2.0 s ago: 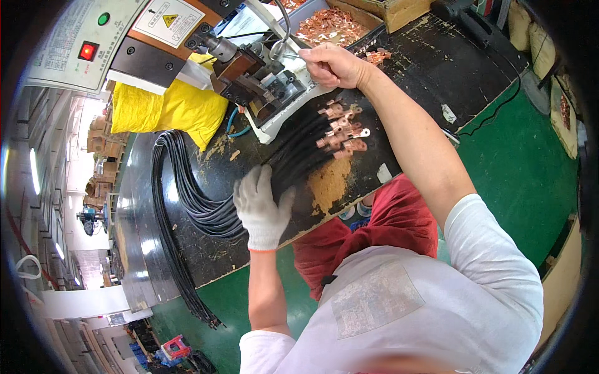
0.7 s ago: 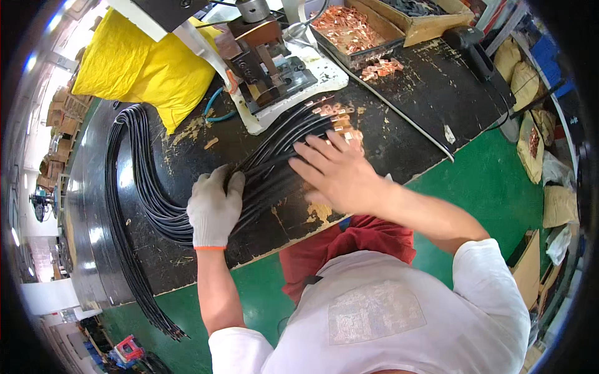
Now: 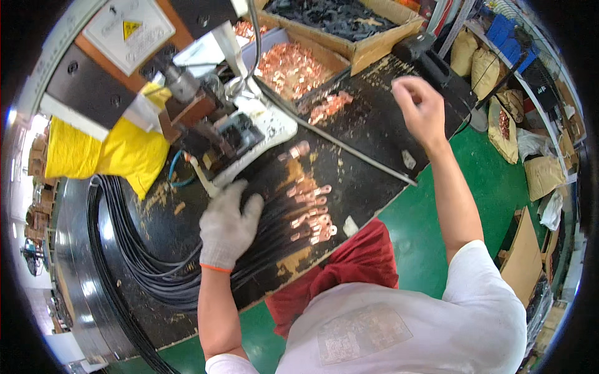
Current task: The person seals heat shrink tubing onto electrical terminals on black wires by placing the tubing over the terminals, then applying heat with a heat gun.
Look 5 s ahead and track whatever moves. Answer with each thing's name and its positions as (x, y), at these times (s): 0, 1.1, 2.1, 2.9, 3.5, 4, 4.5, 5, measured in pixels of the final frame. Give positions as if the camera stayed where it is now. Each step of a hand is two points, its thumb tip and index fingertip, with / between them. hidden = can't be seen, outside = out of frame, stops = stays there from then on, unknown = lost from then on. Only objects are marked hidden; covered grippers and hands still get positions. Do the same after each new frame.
bundle of black cables with copper lugs: (192, 285) (186, 284) (186, 286) (186, 286) (186, 286) (187, 286) (192, 289) (200, 295)
handful of black heat shrink tubes: hidden (335, 29) (393, 78) (387, 95) stops
handful of copper lugs: (329, 107) (329, 107) (329, 107) (322, 117) (329, 57) hidden hidden hidden
pair of copper lugs: hidden hidden hidden hidden (352, 121) (339, 121) (341, 44) hidden
left hand: (254, 198)/(242, 189) (260, 219)/(251, 217) unknown
right hand: (393, 90)/(393, 87) (343, 35)/(339, 27) (389, 85)/(392, 73) (319, 129)/(324, 111) (325, 65)/(331, 62) (346, 123)/(351, 114) (338, 48)/(340, 45) (394, 120)/(400, 115)

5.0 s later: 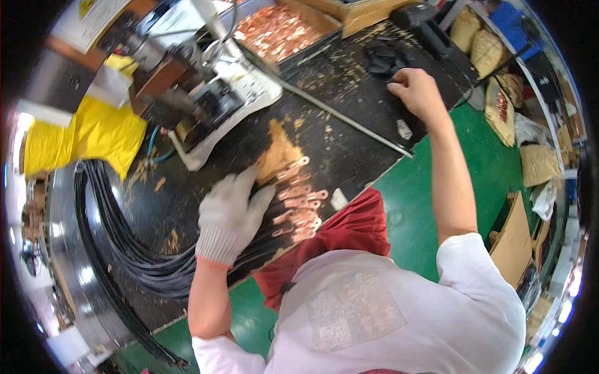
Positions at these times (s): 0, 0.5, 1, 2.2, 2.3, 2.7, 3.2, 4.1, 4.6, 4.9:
bundle of black cables with copper lugs: (183, 276) (170, 270) stops
black heat shrink tube: (391, 82) (300, 136) (307, 144) (272, 156) (272, 155) (265, 144) stops
black heat shrink tube: hidden hidden hidden hidden hidden (400, 73) (377, 99) (308, 152) (290, 161) (285, 159)
black cable with copper lug: hidden (281, 172) (281, 172) (281, 172) (281, 172) (281, 172) (274, 169) (274, 168) (267, 173) (266, 170)
left hand: (267, 197)/(249, 172) (250, 170)/(247, 155) (249, 174)/(248, 157) (255, 174)/(252, 157) (254, 172)/(252, 155) (257, 175)/(249, 163) (265, 186)/(261, 179) (258, 183)/(258, 173) (256, 183)/(255, 173) (257, 181)/(256, 169)
right hand: (388, 86)/(395, 81) (308, 136)/(294, 125) (298, 150)/(289, 138) (271, 173)/(267, 153) (271, 170)/(265, 144) (397, 76)/(407, 71) (377, 95)/(371, 87) (300, 158)/(289, 146) (284, 176)/(281, 160) (279, 170)/(277, 158)

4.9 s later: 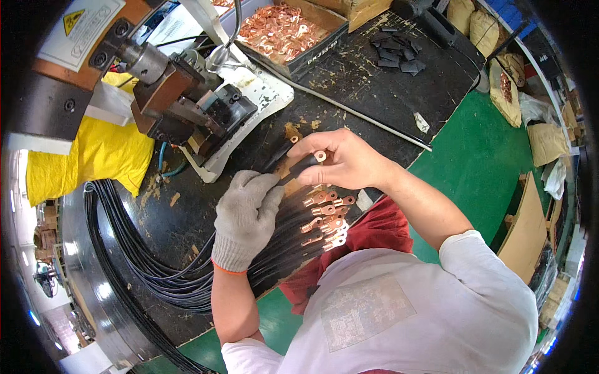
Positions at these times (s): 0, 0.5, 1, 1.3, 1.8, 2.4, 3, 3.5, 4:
black heat shrink tube: hidden (374, 55) (370, 93) (342, 148) (300, 179) (277, 162) (282, 159) (282, 159) hidden
black heat shrink tube: hidden hidden hidden hidden hidden hidden (387, 56) (338, 134) (313, 160)
black cable with copper lug: (285, 179) (279, 168) (282, 168) (282, 168) (282, 168) hidden hidden hidden hidden
black cable with copper lug: hidden (300, 193) (308, 197) (286, 179) (282, 188) (261, 175) (269, 173) (269, 173) hidden
black cable with copper lug: hidden hidden hidden hidden hidden hidden (292, 209) (275, 189) (271, 184)
left hand: (277, 191)/(274, 178) (265, 181)/(260, 168) (291, 212)/(287, 203) (267, 196)/(265, 182) (271, 199)/(271, 185) (250, 189)/(246, 173) (272, 209)/(265, 199) (265, 205)/(263, 196) (258, 200)/(255, 189)
right hand: (299, 177)/(295, 164) (371, 63)/(373, 54) (372, 100)/(373, 90) (339, 153)/(325, 141) (300, 187)/(289, 176) (318, 162)/(310, 135) (387, 56)/(389, 53) (341, 131)/(327, 123) (313, 160)/(302, 154)

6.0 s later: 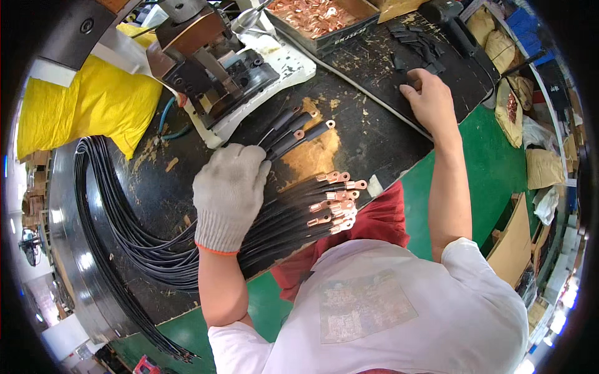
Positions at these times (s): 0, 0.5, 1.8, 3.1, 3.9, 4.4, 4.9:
black heat shrink tube: (409, 82) (379, 97) (309, 159) (303, 151) stops
black heat shrink tube: hidden hidden hidden (369, 46) (383, 154) (376, 153) (364, 151)
black cable with copper lug: (305, 183) (309, 188) (290, 169) (287, 162) (287, 162) hidden hidden
black cable with copper lug: hidden hidden hidden (320, 183) (316, 185) (318, 164) (317, 163)
left hand: (263, 165)/(255, 159) (294, 205)/(288, 191) (278, 183)/(274, 174) (313, 201)/(299, 196) (302, 203)/(295, 192) (291, 186)/(290, 165) (292, 187)/(291, 167)
right hand: (401, 87)/(411, 75) (385, 101)/(380, 90) (303, 176)/(300, 158) (369, 52)/(372, 41) (372, 159)/(365, 149) (367, 160)/(358, 149) (356, 159)/(347, 144)

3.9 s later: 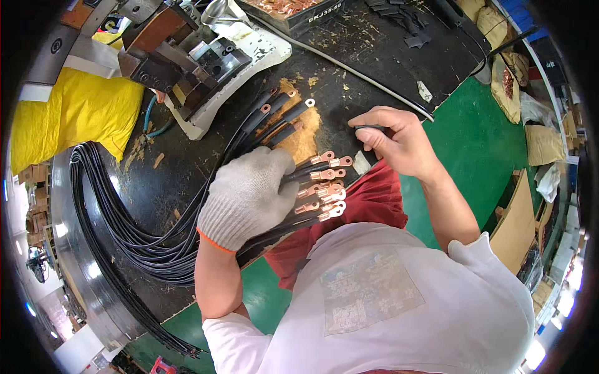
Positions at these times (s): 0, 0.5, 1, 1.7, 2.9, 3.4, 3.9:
black heat shrink tube: (370, 129) (363, 128) (349, 126) (315, 135) hidden hidden hidden
black heat shrink tube: hidden hidden hidden hidden (414, 38) (346, 85) (315, 106)
black cable with copper lug: (301, 165) (301, 143) (298, 142) (293, 146) hidden hidden hidden
black cable with copper lug: hidden hidden hidden (285, 162) (259, 132) (250, 133) (255, 132)
left hand: (287, 185)/(280, 174) (274, 168)/(271, 147) (274, 168)/(272, 148) (267, 171)/(277, 150) (250, 148)/(243, 134) (244, 147)/(237, 141) (242, 150)/(236, 141)
right hand: (359, 134)/(351, 125) (352, 135)/(344, 125) (340, 135)/(330, 120) (313, 142)/(302, 129) (418, 43)/(416, 33) (355, 83)/(340, 72) (305, 114)/(297, 100)

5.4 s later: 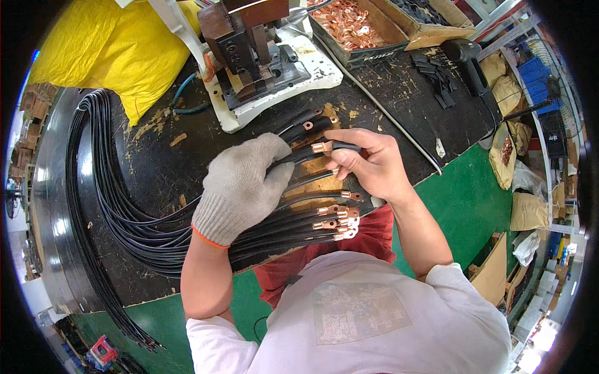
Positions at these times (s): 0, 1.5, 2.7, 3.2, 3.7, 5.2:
black heat shrink tube: (345, 147) (290, 133) stops
black heat shrink tube: hidden hidden (369, 157) (365, 166) (335, 171) (327, 163)
black cable with copper lug: (298, 154) (273, 146) stops
left hand: (283, 166)/(277, 156) (270, 153)/(262, 142) (299, 183)/(299, 173) (301, 180)/(300, 170) unknown
right hand: (334, 151)/(324, 136) (395, 103)/(396, 98) (364, 163)/(358, 143) (357, 170)/(349, 159) (325, 184)/(320, 162) (384, 163)/(380, 148)

